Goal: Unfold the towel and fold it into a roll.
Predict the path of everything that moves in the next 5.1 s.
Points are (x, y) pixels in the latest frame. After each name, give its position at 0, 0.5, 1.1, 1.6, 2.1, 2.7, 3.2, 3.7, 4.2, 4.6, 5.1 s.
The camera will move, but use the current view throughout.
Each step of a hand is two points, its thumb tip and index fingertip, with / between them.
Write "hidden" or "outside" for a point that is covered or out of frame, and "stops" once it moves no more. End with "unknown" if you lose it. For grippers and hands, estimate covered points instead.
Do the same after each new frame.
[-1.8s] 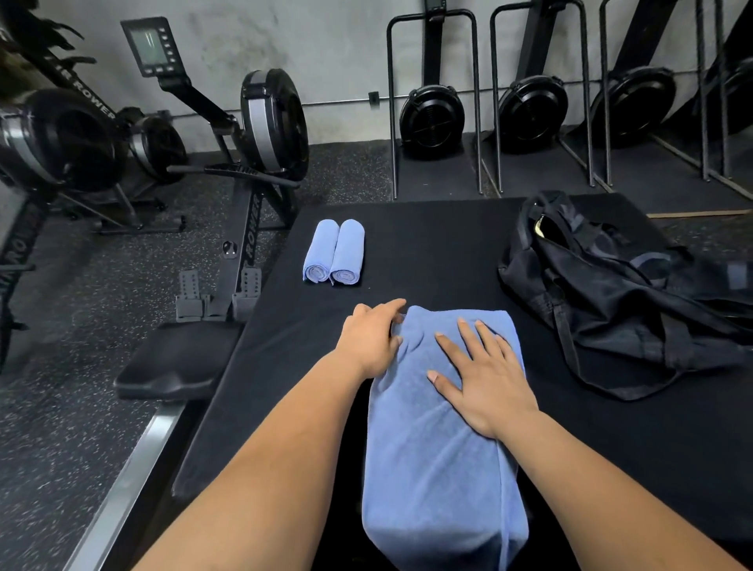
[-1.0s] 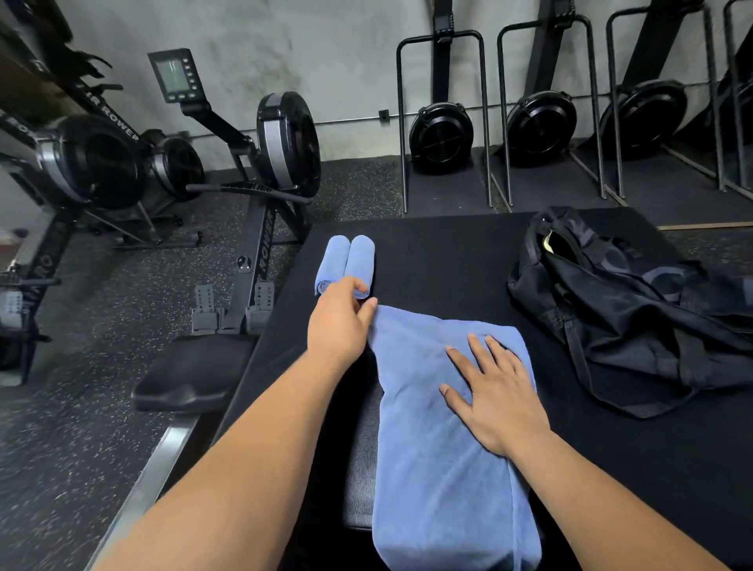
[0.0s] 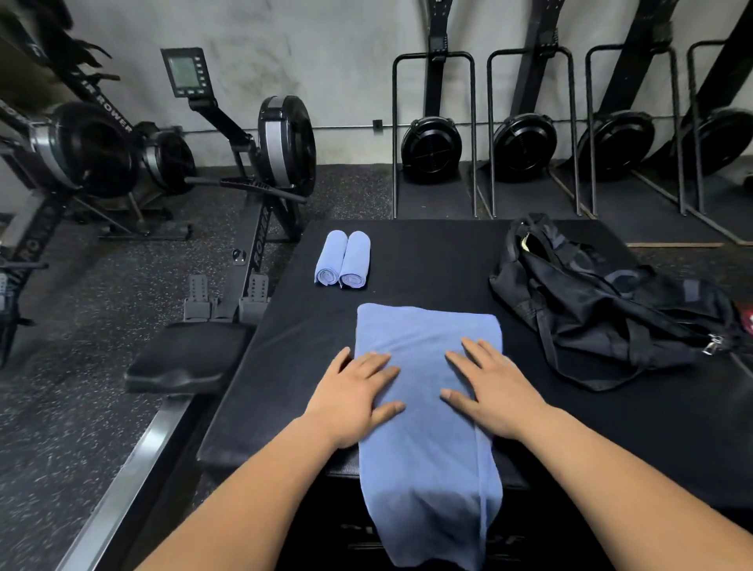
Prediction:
light blue towel: (427, 421) (429, 439) (427, 448) (422, 434) (416, 421) (420, 423) (423, 414) (423, 400) (423, 388) (427, 375) (429, 377)
left hand: (402, 404)/(396, 368) (392, 452)/(389, 419) (381, 466)/(369, 455) (369, 444)/(384, 437) (372, 379)/(364, 367) (380, 438)/(382, 435) (394, 472)/(387, 440) (363, 432)/(365, 419) (356, 417)/(362, 407) (370, 393)/(366, 377) (366, 384)/(358, 372)
right hand: (442, 392)/(450, 352) (488, 414)/(485, 396) (472, 462)/(487, 454) (468, 445)/(465, 436) (473, 376)/(489, 379) (452, 448)/(467, 440) (456, 466)/(459, 445) (489, 434)/(476, 438) (474, 432)/(484, 434) (508, 390)/(492, 388) (500, 373)/(501, 377)

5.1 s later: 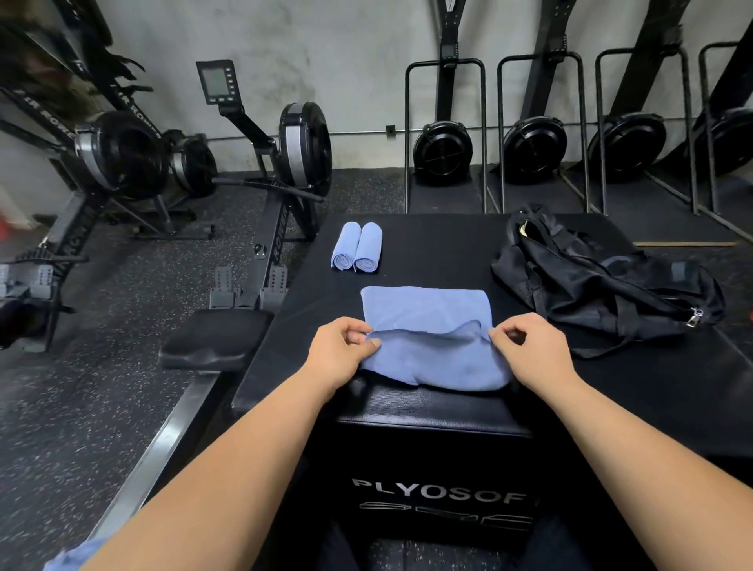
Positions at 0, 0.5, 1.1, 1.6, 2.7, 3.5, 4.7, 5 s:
light blue towel: (432, 338) (433, 335) (434, 339) (436, 331) (434, 333) (433, 333) (442, 230) (459, 233)
left hand: (377, 344)/(370, 334) (372, 339)/(363, 345) (387, 371)/(378, 369) (350, 337)/(352, 337) (357, 286)/(359, 290) (364, 286)/(361, 285) (331, 161)/(328, 164) (325, 149)/(312, 144)
right hand: (494, 336)/(495, 339) (505, 330)/(494, 323) (503, 316)/(506, 317) (516, 310)/(519, 312) (489, 285)/(488, 290) (485, 286)/(484, 287) (561, 160)/(558, 153) (580, 118)/(582, 119)

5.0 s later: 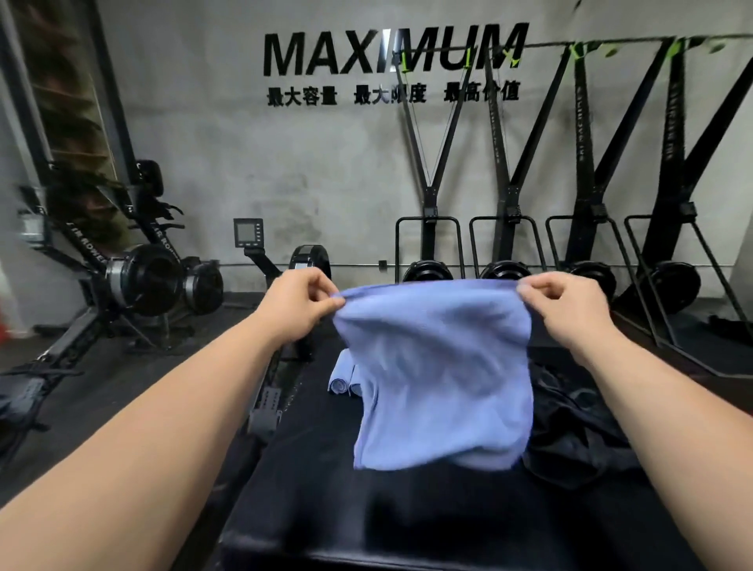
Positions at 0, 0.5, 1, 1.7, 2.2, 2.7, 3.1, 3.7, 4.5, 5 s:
light blue towel: (439, 371) (428, 371) (429, 400) (424, 454) (421, 498) (416, 481) stops
left hand: (340, 305)/(332, 302) (343, 305)/(333, 302) (347, 316)/(342, 315) (328, 351)/(323, 358) (343, 403)/(344, 410) (390, 458)/(373, 435) (384, 466)/(381, 457) (407, 506)/(401, 473) stops
right hand: (515, 294)/(517, 295) (515, 302)/(517, 304) (515, 321)/(519, 321) (516, 363)/(516, 367) (490, 405)/(485, 408) (443, 440)/(458, 428) (441, 462)/(446, 447) (482, 546)/(501, 547) (510, 522)/(502, 510) (520, 546)/(508, 510)

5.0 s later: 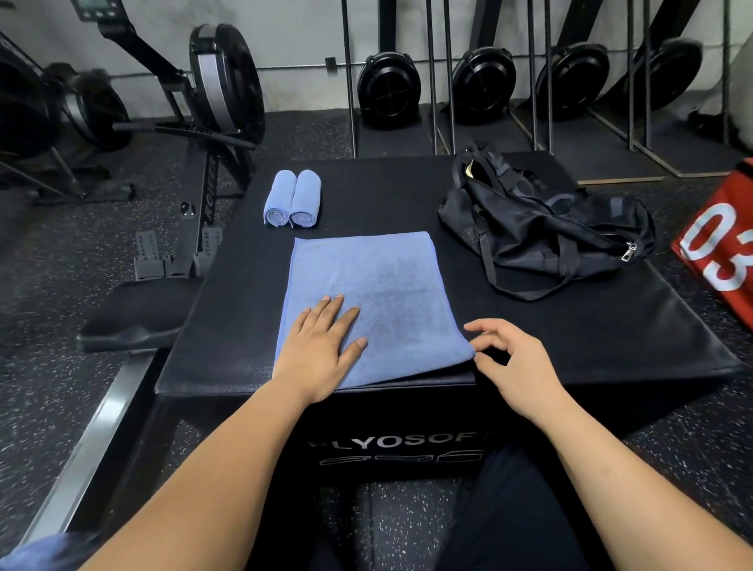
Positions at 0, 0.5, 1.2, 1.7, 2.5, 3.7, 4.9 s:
light blue towel: (371, 306) (369, 307) (366, 312) (363, 304) (365, 306) (371, 294) (366, 282)
left hand: (361, 337)/(354, 304) (355, 338)/(353, 315) (317, 394)/(317, 351) (286, 343)/(285, 351) (284, 372)/(281, 367) (277, 292)/(282, 271) (306, 291)/(285, 254)
right hand: (478, 359)/(469, 329) (421, 375)/(423, 335) (446, 381)/(441, 356) (449, 362)/(451, 348) (470, 337)/(466, 331) (459, 272)/(445, 259) (440, 276)/(436, 242)

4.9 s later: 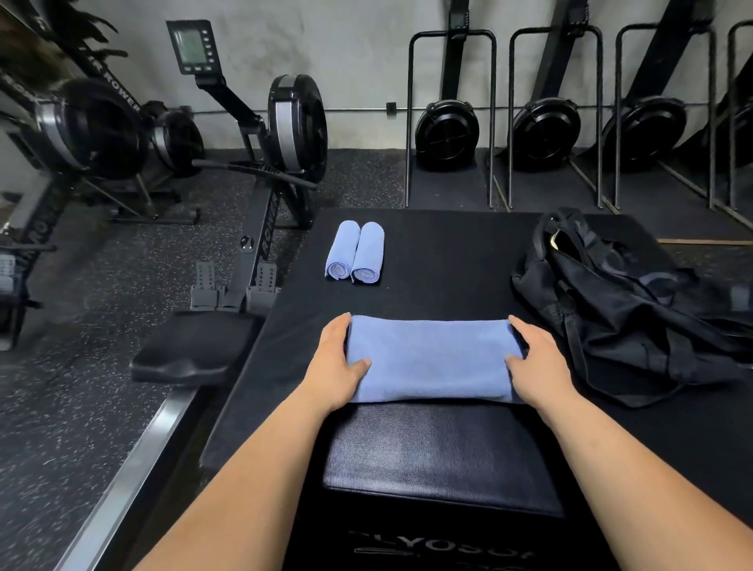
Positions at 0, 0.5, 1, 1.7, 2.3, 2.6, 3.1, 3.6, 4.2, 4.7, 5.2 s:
light blue towel: (432, 359) (437, 376) (437, 384) (444, 384) (474, 381) (457, 387) (459, 379) (460, 388) (464, 391) (466, 386) (464, 381)
left hand: (366, 362)/(347, 318) (356, 394)/(358, 358) (414, 377)/(405, 353) (428, 404)/(412, 361) (415, 401)/(399, 359) (412, 398)/(400, 360) (428, 434)/(422, 380) (424, 442)/(430, 410) (429, 454)/(420, 427) (412, 451)/(420, 434) (409, 422)/(405, 425)
right hand: (517, 361)/(514, 320) (525, 395)/(521, 367) (463, 374)/(466, 352) (452, 390)/(468, 348) (444, 378)/(458, 354) (431, 399)/(429, 360) (443, 394)/(446, 360) (487, 462)/(482, 401) (500, 477)/(500, 451) (509, 450)/(508, 443) (509, 449)/(514, 444)

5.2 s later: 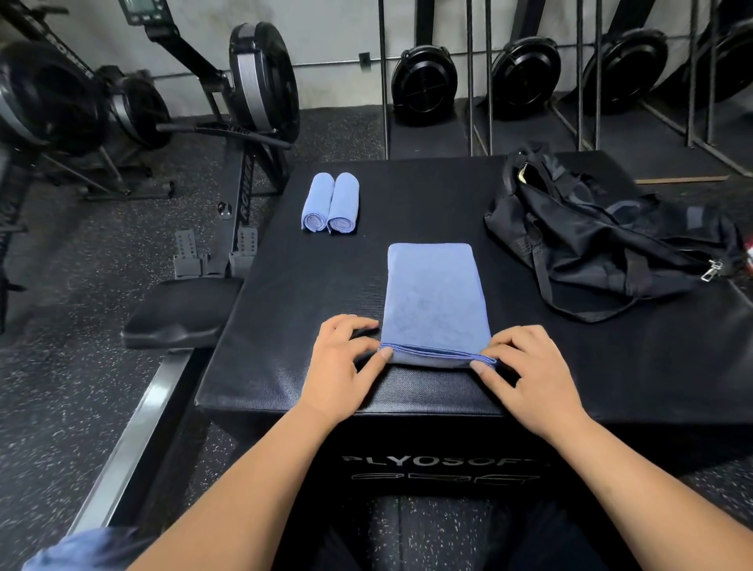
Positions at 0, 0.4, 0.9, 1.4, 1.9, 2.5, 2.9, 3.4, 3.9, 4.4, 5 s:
light blue towel: (435, 307) (435, 309) (434, 308) (434, 302) (433, 310) (432, 308) (431, 314) (431, 320) (430, 314) (433, 329) (433, 327)
left hand: (386, 347)/(384, 352) (388, 353)/(379, 351) (388, 349)/(389, 344) (385, 349)/(385, 341) (385, 347)/(375, 345) (388, 359)/(387, 335) (385, 348)/(382, 349) (385, 348)/(381, 336) (393, 355)/(385, 331) (384, 344)/(379, 354) (377, 340)/(381, 327)
right hand: (478, 362)/(483, 359) (480, 360)/(491, 356) (487, 359)/(487, 355) (487, 355)/(490, 345) (486, 352)/(497, 349) (484, 364)/(485, 339) (487, 353)/(489, 347) (485, 353)/(493, 336) (480, 357)/(487, 329) (489, 349)/(492, 351) (487, 338)/(482, 329)

